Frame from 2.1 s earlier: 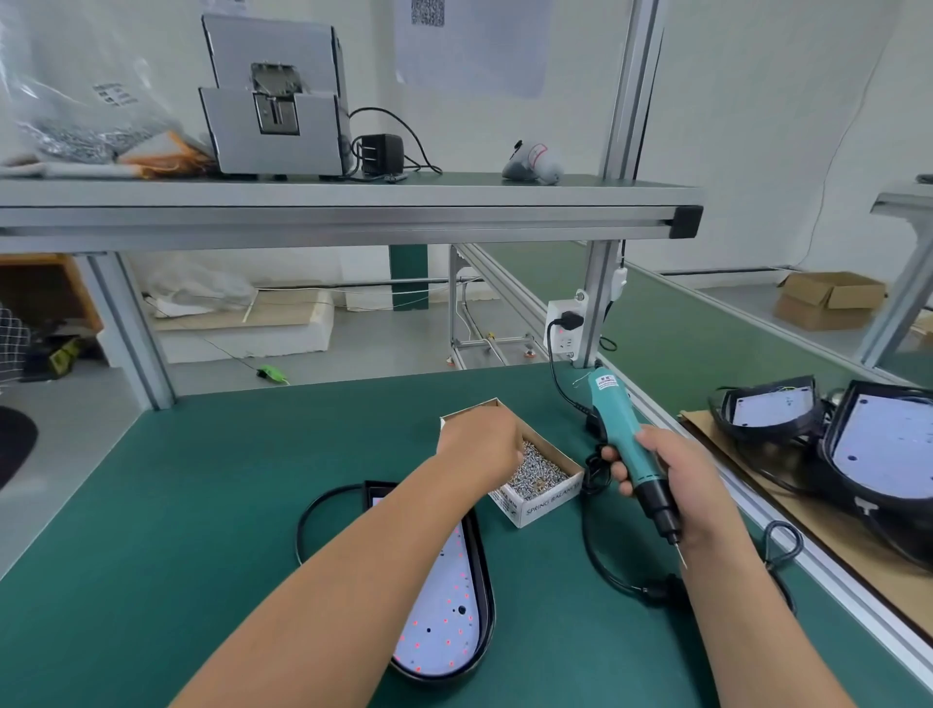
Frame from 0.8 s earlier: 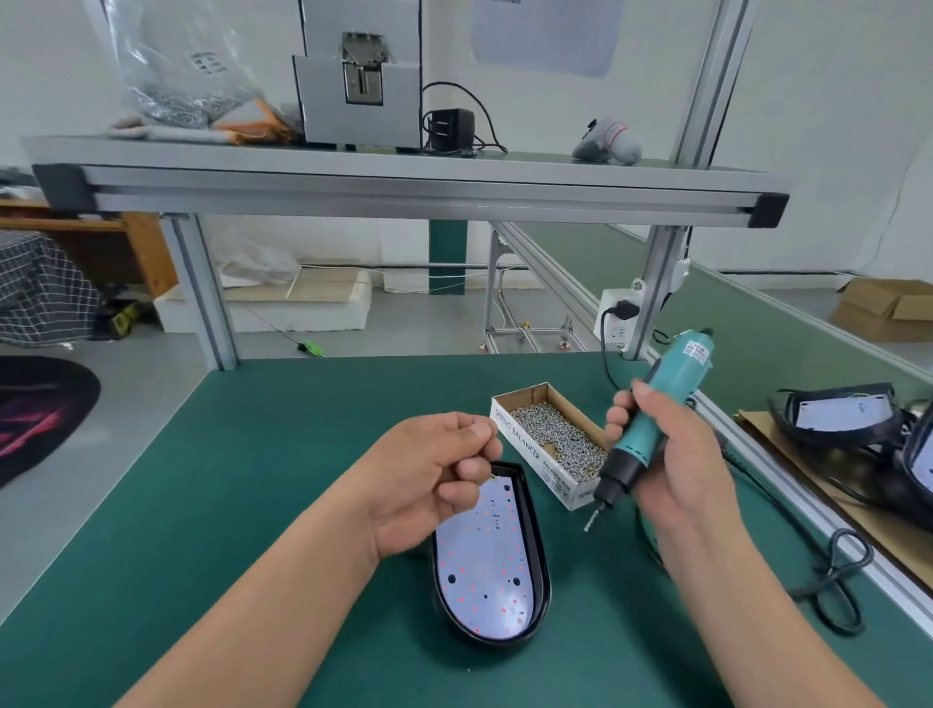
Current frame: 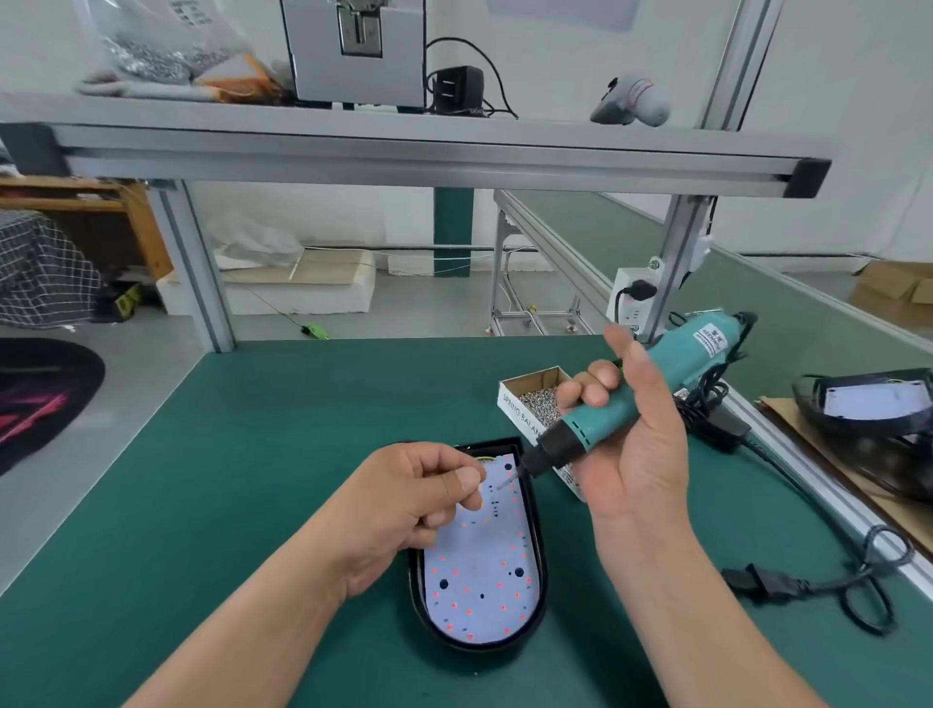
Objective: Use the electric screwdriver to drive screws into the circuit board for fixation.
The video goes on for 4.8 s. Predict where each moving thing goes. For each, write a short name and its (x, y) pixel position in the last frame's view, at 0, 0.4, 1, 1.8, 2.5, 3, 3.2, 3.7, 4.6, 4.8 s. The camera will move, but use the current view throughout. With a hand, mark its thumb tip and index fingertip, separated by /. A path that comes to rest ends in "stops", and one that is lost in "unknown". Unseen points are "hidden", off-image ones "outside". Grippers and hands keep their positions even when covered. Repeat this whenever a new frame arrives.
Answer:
left hand: (472, 482)/(478, 486) (472, 486)/(485, 485) (471, 497)/(485, 485) (469, 492)/(486, 481) (465, 477)/(487, 467) (465, 466)/(491, 463) (469, 474)/(490, 466) stops
right hand: (617, 347)/(602, 335) (603, 353)/(609, 357) (594, 355)/(605, 367) (597, 353)/(598, 364) (608, 354)/(600, 366) (626, 355)/(607, 368) (622, 355)/(606, 368) (632, 351)/(613, 361) (621, 353)/(608, 362) (622, 352)/(611, 362)

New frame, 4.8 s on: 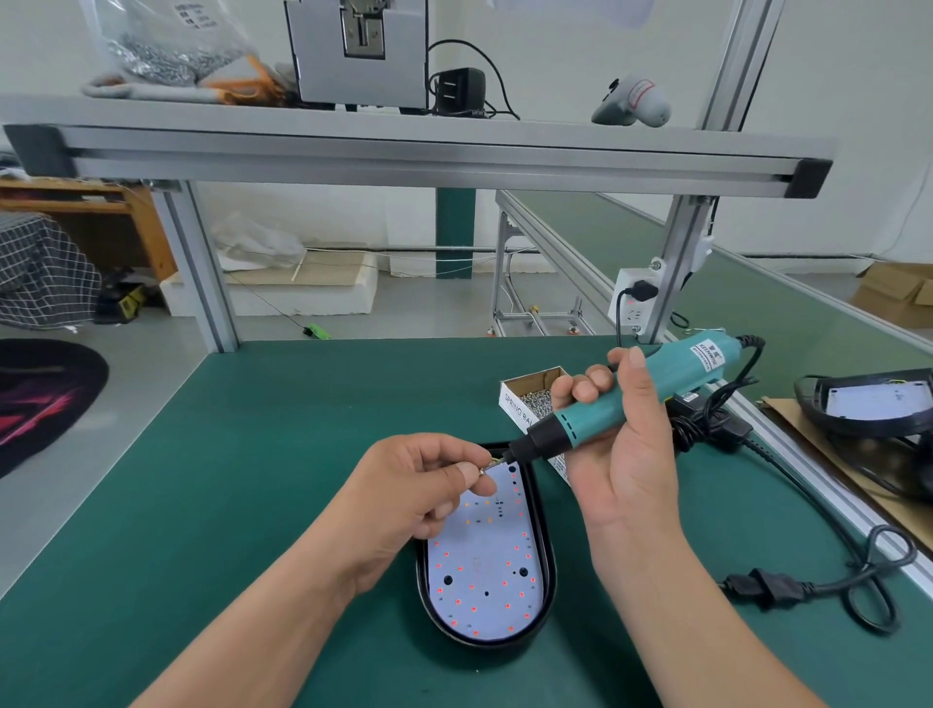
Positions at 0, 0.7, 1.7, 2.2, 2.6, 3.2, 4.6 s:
teal electric screwdriver: (624, 397) (616, 404) (621, 411) (635, 422) (621, 452) (606, 453) (603, 456)
small silver screw: (483, 472) (486, 468) (503, 472) (526, 489) (506, 549) (499, 575) (496, 584)
left hand: (466, 473)/(485, 463) (470, 470)/(486, 457) (452, 435)/(481, 433) (477, 484)/(438, 511) (464, 510)/(450, 517) (462, 510)/(450, 516) (460, 509)/(427, 504)
right hand: (623, 351)/(612, 361) (625, 355)/(603, 369) (649, 361)/(612, 374) (648, 368)/(625, 387) (614, 397)/(600, 411) (583, 409)/(582, 418) (552, 453)/(539, 434)

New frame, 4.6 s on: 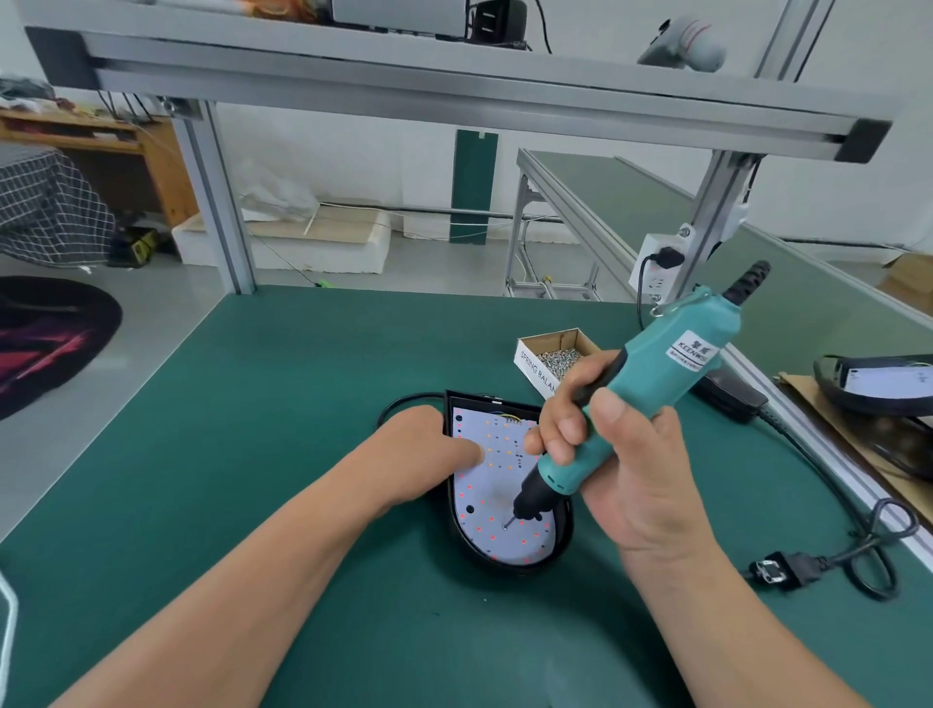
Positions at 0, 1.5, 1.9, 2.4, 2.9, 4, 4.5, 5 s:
teal electric screwdriver: (630, 401) (665, 396) (647, 337) (632, 363) (648, 357) (655, 351) (637, 365) (653, 362)
left hand: (474, 454)/(442, 448) (449, 402)/(474, 386) (425, 382)/(438, 370) (442, 394)/(465, 382) (476, 382)/(480, 399) (498, 428)/(506, 417) (483, 416)/(498, 402) (452, 371)/(439, 371)
right hand: (579, 394)/(564, 379) (654, 351)/(650, 356) (635, 292)/(634, 301) (620, 321)/(619, 329) (640, 312)/(639, 321) (643, 305)/(641, 313) (647, 314)/(628, 330) (652, 314)/(646, 329)

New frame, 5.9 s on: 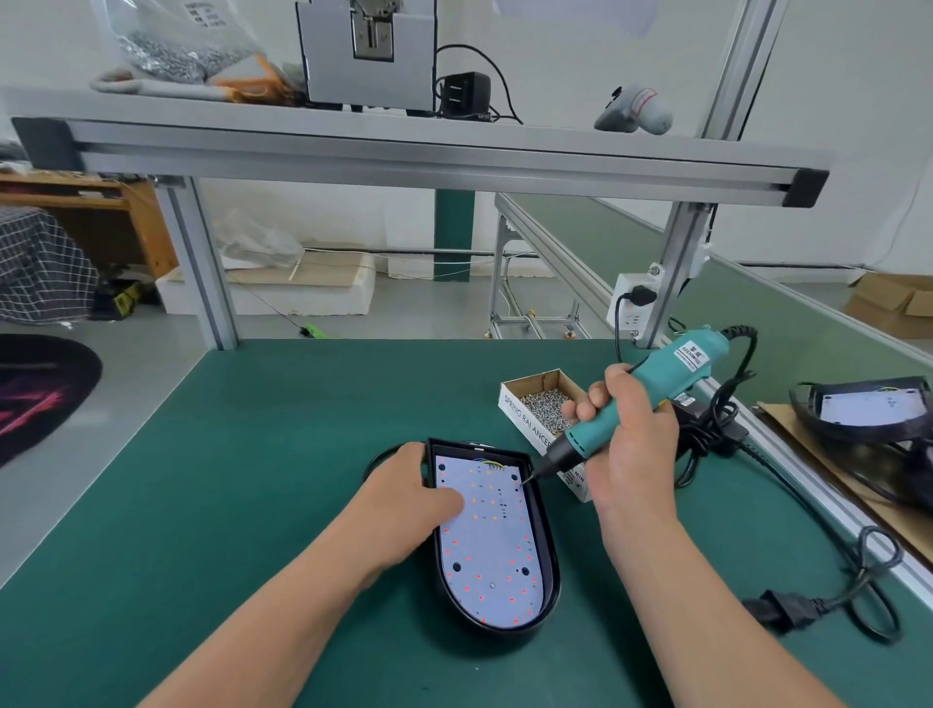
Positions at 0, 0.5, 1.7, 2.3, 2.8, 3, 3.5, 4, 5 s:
left hand: (454, 501)/(452, 477) (455, 503)/(453, 476) (385, 460)/(404, 430) (402, 424)/(420, 418) (471, 462)/(478, 453) (475, 470)/(478, 460) (479, 479)/(485, 471) (478, 484)/(482, 474) (468, 450)/(481, 432)
right hand: (601, 369)/(611, 377) (577, 370)/(583, 375) (610, 362)/(611, 368) (599, 365)/(598, 371) (632, 351)/(626, 359) (629, 352)/(624, 361) (618, 354)/(612, 362) stops

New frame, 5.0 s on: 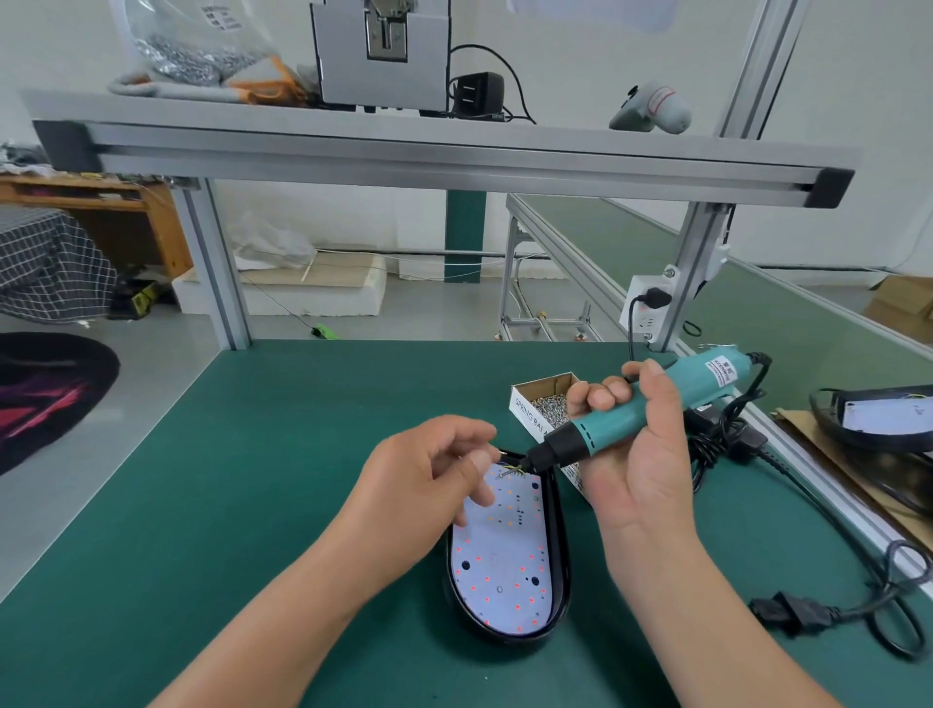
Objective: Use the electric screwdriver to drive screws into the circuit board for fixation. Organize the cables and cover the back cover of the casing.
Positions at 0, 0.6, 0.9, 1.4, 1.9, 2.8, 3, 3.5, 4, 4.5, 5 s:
teal electric screwdriver: (641, 409) (622, 410) (615, 410) (603, 397) (601, 395) (677, 421) (705, 432) (678, 457) (687, 472) stops
black casing with white circuit board and cable: (506, 545) (517, 550) (520, 553) (519, 557) (517, 554) (498, 521) (476, 506) (442, 461) (442, 456) (456, 493) (470, 509)
small silver screw: (504, 474) (490, 479) (485, 484) (478, 489) (476, 487) hidden hidden hidden hidden hidden hidden
left hand: (479, 454)/(492, 436) (479, 538)/(503, 488) (485, 540)/(506, 490) (481, 539)/(503, 494) (482, 536)/(505, 492) (471, 482)/(485, 467) (446, 474)/(467, 467) (431, 444)/(451, 474) (436, 469)/(467, 471) (482, 452)/(490, 436) (442, 405)/(458, 425)
right hand: (634, 361)/(624, 373) (605, 368)/(607, 382) (593, 368)/(596, 387) (565, 370)/(573, 389) (564, 382)/(555, 364) (662, 371)/(657, 374) (675, 402)/(675, 399) (668, 431)/(675, 455) (484, 462)/(482, 437) (492, 433)/(518, 450) (481, 443)/(494, 443)

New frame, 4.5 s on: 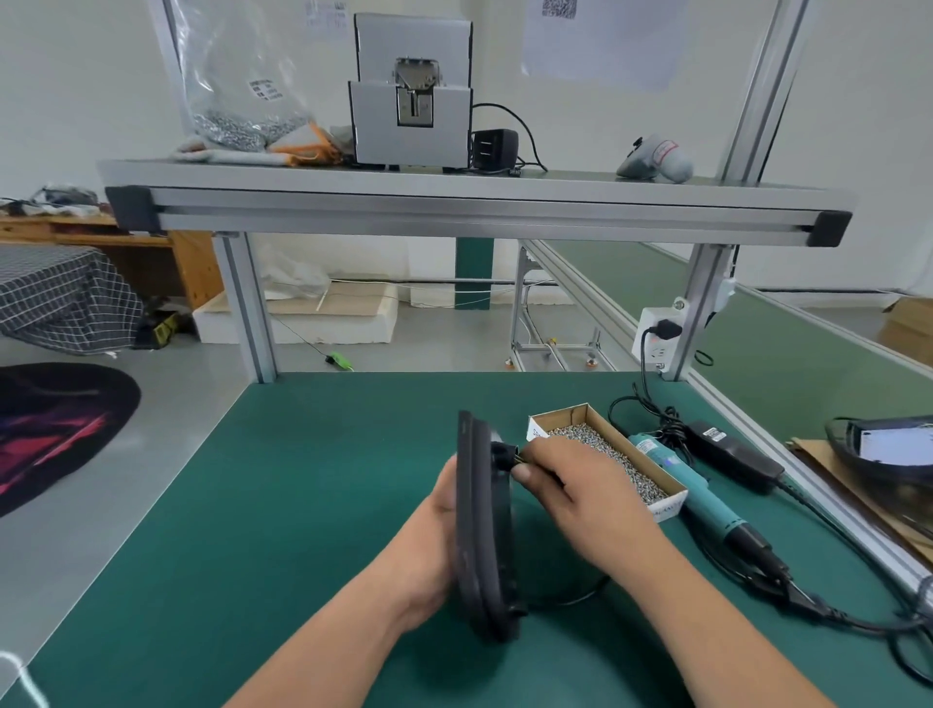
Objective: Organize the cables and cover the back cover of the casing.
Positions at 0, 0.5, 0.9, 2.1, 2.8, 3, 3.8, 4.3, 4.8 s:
black casing with white circuit board and cable: (484, 526) (499, 540) (503, 537) (518, 571) stops
left hand: (505, 485)/(513, 468) (469, 441)/(482, 458) (463, 477)/(468, 461) (505, 478)/(523, 454) (490, 496)/(511, 495) (488, 499)/(500, 508) (501, 499)/(505, 484) (490, 491)/(503, 489) (488, 492)/(498, 492)
right hand: (515, 466)/(540, 482) (504, 476)/(516, 475) (539, 490)/(540, 466) (517, 471)/(516, 474) (513, 473)/(511, 468) (514, 471)/(515, 469) (508, 468)/(505, 458) (504, 468)/(504, 463) (515, 453)/(515, 445)

